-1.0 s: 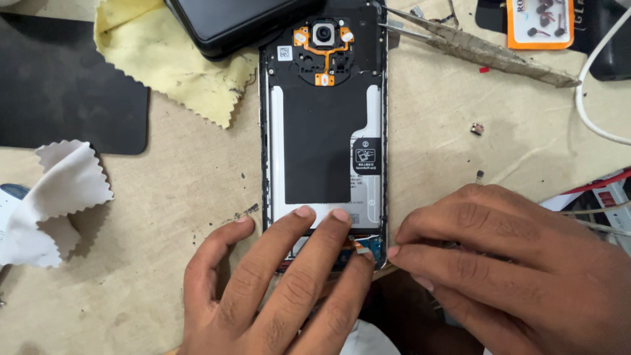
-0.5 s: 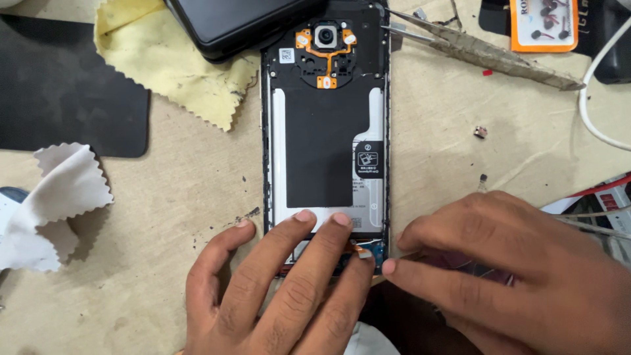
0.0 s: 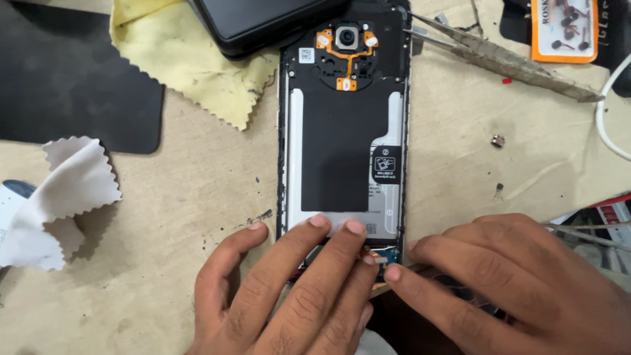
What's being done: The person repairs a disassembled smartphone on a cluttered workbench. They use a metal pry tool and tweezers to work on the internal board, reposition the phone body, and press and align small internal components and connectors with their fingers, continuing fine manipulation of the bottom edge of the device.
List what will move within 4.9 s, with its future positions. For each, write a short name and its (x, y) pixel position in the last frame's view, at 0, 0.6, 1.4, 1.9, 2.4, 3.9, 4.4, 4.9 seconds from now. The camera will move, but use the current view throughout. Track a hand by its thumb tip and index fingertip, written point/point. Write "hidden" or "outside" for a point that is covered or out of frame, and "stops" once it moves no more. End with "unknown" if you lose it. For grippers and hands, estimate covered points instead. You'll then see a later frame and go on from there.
left hand: (371, 290)/(370, 262) (384, 289)/(392, 267) (394, 297)/(395, 267) (386, 291)/(394, 269) (383, 289)/(392, 268) (392, 269)/(393, 267) (384, 285)/(389, 271) (385, 289)/(389, 273)
right hand: (428, 324)/(396, 276) (452, 290)/(421, 266) (450, 315)/(419, 277) (453, 301)/(427, 278) (454, 301)/(425, 274) (453, 252)/(434, 235) (449, 264)/(431, 246) (440, 269)/(421, 240)

